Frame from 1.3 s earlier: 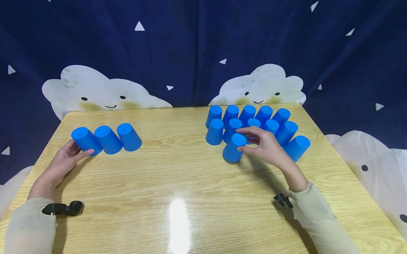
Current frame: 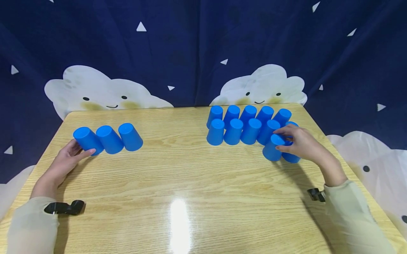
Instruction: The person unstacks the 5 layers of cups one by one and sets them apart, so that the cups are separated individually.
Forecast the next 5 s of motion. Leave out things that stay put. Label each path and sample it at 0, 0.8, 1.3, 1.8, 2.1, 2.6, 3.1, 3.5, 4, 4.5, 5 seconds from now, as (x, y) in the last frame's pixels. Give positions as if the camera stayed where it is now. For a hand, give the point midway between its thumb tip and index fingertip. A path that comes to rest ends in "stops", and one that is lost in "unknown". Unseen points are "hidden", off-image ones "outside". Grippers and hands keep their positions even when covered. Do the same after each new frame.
blue plastic cup: (130, 137) (130, 137) (130, 137) (130, 137) (130, 137) (130, 137) (130, 138) (132, 138) (139, 140) (160, 146) (195, 145)
right hand: (278, 141) (281, 138) (248, 131) (183, 129) (155, 126) (129, 124) (123, 129) (126, 129) (134, 133) (157, 139) (195, 138)

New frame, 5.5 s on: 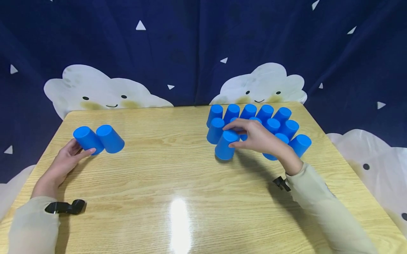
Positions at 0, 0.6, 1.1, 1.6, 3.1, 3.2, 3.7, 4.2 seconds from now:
blue plastic cup: (226, 145) (252, 145) (255, 145) (255, 145) stops
right hand: (228, 138) (254, 138) (257, 138) (257, 137) (127, 129) (123, 129) (105, 129) (101, 132)

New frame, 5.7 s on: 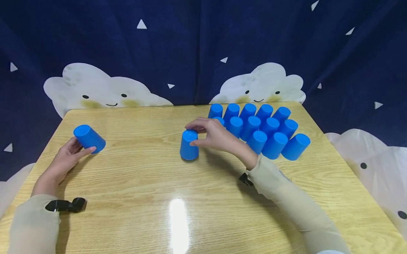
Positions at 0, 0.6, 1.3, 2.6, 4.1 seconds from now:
blue plastic cup: (189, 145) (228, 145) (237, 145) stops
blue plastic cup: (89, 139) (89, 139) (90, 139) (140, 131) (219, 148)
left hand: (90, 138) (90, 138) (90, 138) (140, 131) (221, 148)
right hand: (190, 135) (231, 136) (240, 139) stops

